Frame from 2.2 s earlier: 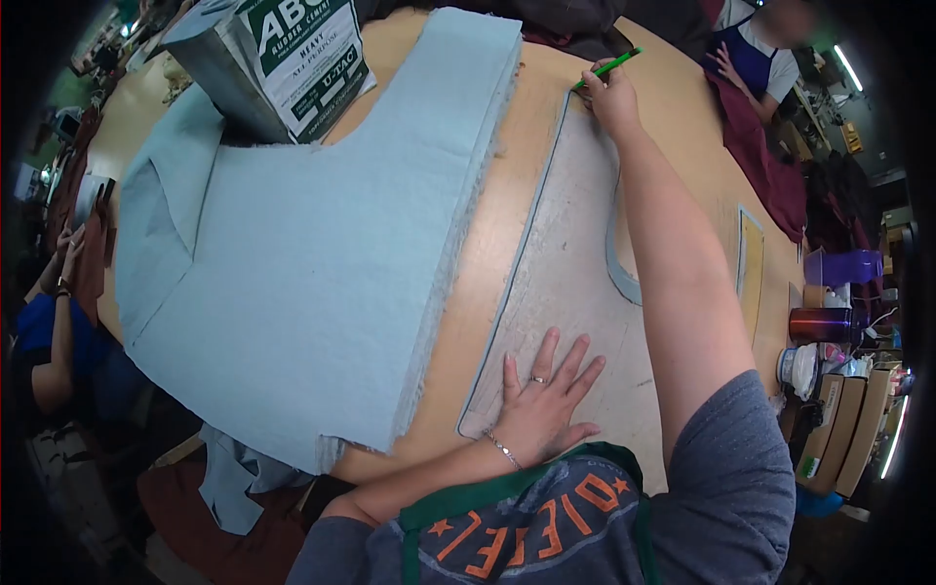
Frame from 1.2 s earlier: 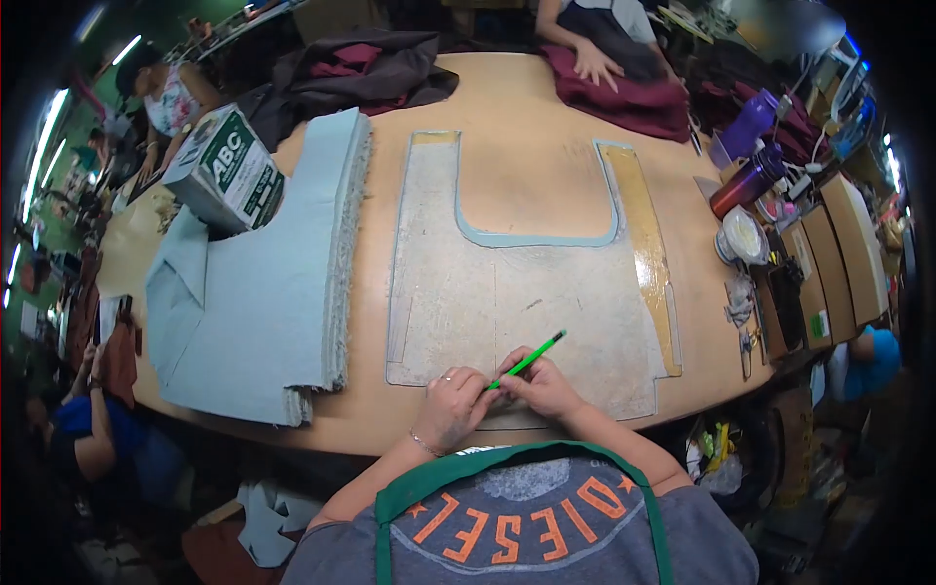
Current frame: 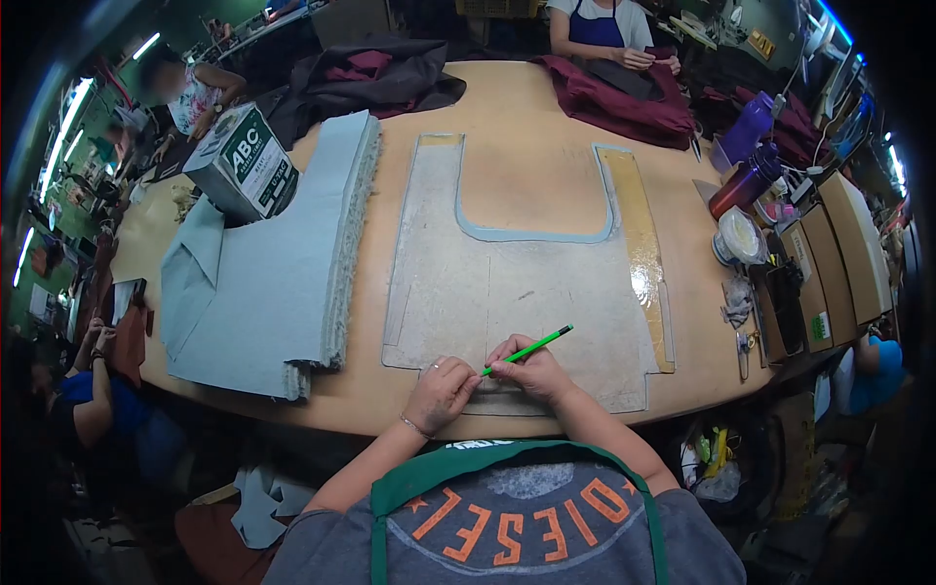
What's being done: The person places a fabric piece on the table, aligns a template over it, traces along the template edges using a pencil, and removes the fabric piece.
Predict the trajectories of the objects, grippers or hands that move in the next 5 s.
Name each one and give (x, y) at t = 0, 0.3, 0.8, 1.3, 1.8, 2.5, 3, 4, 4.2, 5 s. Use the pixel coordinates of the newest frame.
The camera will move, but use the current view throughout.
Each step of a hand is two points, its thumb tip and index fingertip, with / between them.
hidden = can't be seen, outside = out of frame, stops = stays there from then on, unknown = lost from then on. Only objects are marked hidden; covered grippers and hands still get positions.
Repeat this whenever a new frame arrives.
green pencil: (528, 350) (529, 349) (521, 345) (530, 340) (525, 340) (524, 342) (635, 297) (500, 140) (464, 102) (447, 108)
left hand: (477, 381)/(471, 380) (474, 381)/(468, 380) (477, 382)/(470, 380) (477, 380)/(469, 377) (481, 385)/(472, 376) (486, 391)/(475, 375) (486, 259)/(481, 248) (450, 157)/(444, 144) stops
right hand: (492, 364)/(499, 360) (493, 361)/(498, 362) (492, 366)/(493, 361) (496, 357)/(497, 358) (496, 360)/(497, 360) (495, 365)/(496, 364) (606, 290)/(609, 295) (471, 154)/(479, 151) (441, 112)/(448, 111) (431, 125)/(437, 121)

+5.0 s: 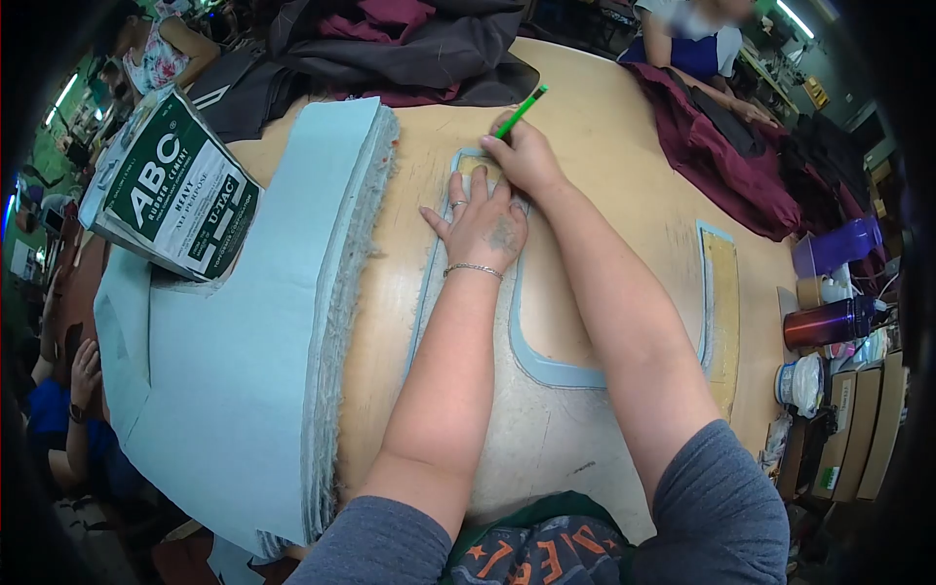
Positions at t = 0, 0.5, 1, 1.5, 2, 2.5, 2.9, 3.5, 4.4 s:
green pencil: (516, 117) (546, 120) (571, 122) (577, 162) (569, 302) (582, 156) (532, 366) (739, 374) (591, 167)
right hand: (485, 140)/(495, 135) (503, 144)/(513, 139) (534, 147)/(541, 145) (540, 168)/(549, 169) (527, 333)/(532, 323) (545, 161)/(552, 163) (517, 360)/(517, 350) (706, 376)/(711, 374) (552, 165)/(558, 167)

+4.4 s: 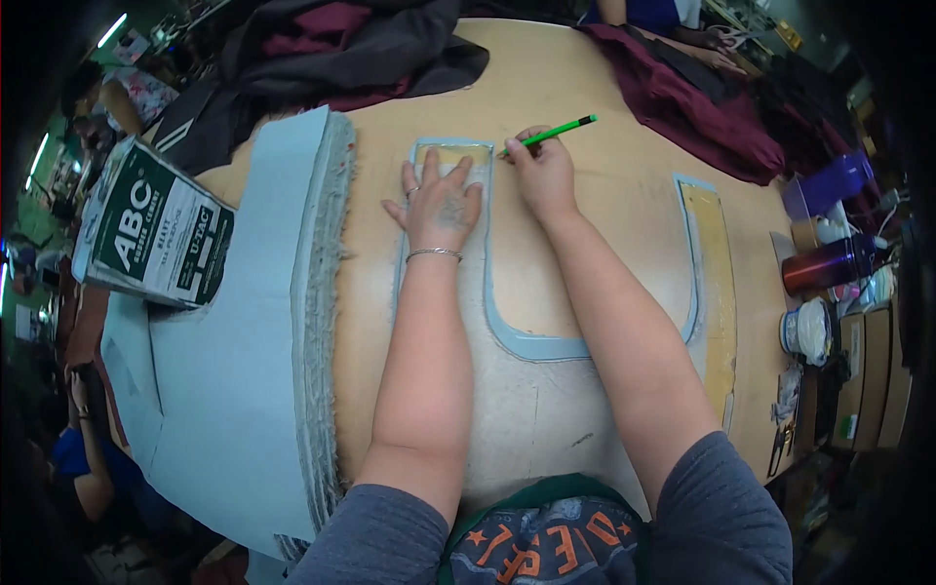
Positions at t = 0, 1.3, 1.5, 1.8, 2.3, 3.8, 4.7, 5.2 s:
green pencil: (548, 135) (744, 317) (772, 280) (739, 263) (739, 256) (726, 310) (712, 149) (722, 306)
left hand: (476, 192)/(465, 163) (473, 191)/(461, 161) (489, 179)/(481, 149) (499, 182)/(501, 170) (683, 261)/(681, 232) (707, 410)/(714, 373) (710, 406)/(724, 370) (708, 410)/(717, 375)
right hand: (508, 140)/(515, 140) (718, 320)/(719, 316) (746, 279)/(745, 278) (739, 286)/(740, 284) (735, 281)/(733, 281) (688, 335)/(691, 327) (686, 161)/(689, 159) (689, 334)/(697, 323)

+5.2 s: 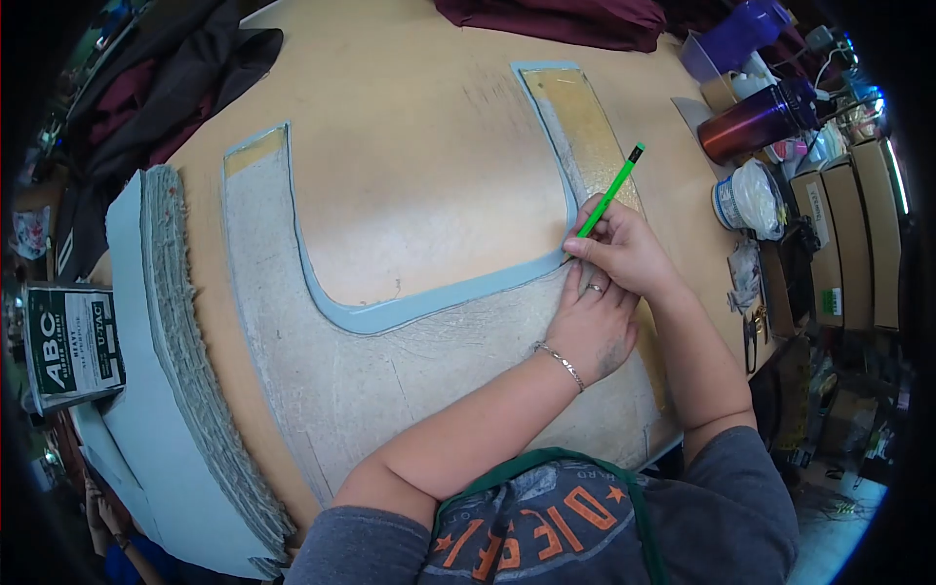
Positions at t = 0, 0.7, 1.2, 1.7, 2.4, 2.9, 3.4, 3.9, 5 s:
green pencil: (607, 197) (549, 28) (582, 35) (598, 36) (631, 62) (656, 108) (691, 206) (688, 203) (707, 315)
left hand: (632, 326)/(632, 281) (630, 324)/(636, 278) (565, 124)/(547, 84) (567, 129)/(546, 88) (591, 149)/(555, 88) unknown
right hand: (570, 244)/(578, 227) (521, 49)/(529, 40) (549, 31)/(554, 37) (563, 46)/(573, 47) (598, 60)/(603, 65) (623, 113)/(630, 110) (659, 198)/(665, 198) (659, 197)/(664, 199) (685, 312)/(692, 309)

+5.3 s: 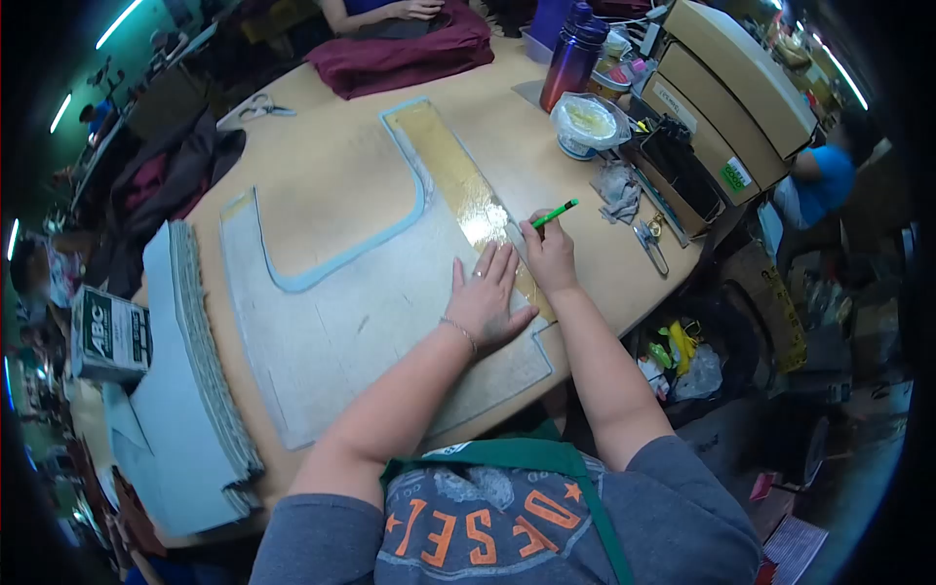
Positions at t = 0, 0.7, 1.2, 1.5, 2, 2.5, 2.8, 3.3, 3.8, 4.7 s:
green pencil: (551, 216) (529, 188) (537, 202) (604, 301) (549, 242) (526, 263) (506, 284) (590, 227) (567, 230) (580, 217)
U-shaped cardboard template: (380, 310) (380, 310) (380, 310) (380, 310) (380, 310) (360, 323) (363, 344) (434, 306) (451, 301) (488, 275)
light blue fabric piece: (355, 252) (355, 252) (355, 252) (355, 252) (355, 252) (355, 252) (355, 252) (375, 257) (349, 271) (195, 571)
left hand: (532, 310)/(510, 254) (531, 308)/(510, 252) (531, 308)/(510, 251) (532, 310)/(510, 254) (275, 374)/(251, 361) (240, 395)/(237, 392) (265, 408)/(245, 404) (296, 410)/(267, 396) (296, 400)/(290, 395) outside
right hand: (523, 225)/(533, 220) (510, 208)/(518, 201) (518, 221)/(527, 214) (575, 314)/(582, 308) (558, 265)/(557, 262) (520, 294)/(529, 262) (509, 317)/(524, 272) (585, 252)/(597, 234) (572, 245)/(582, 237) (578, 230)/(594, 224)

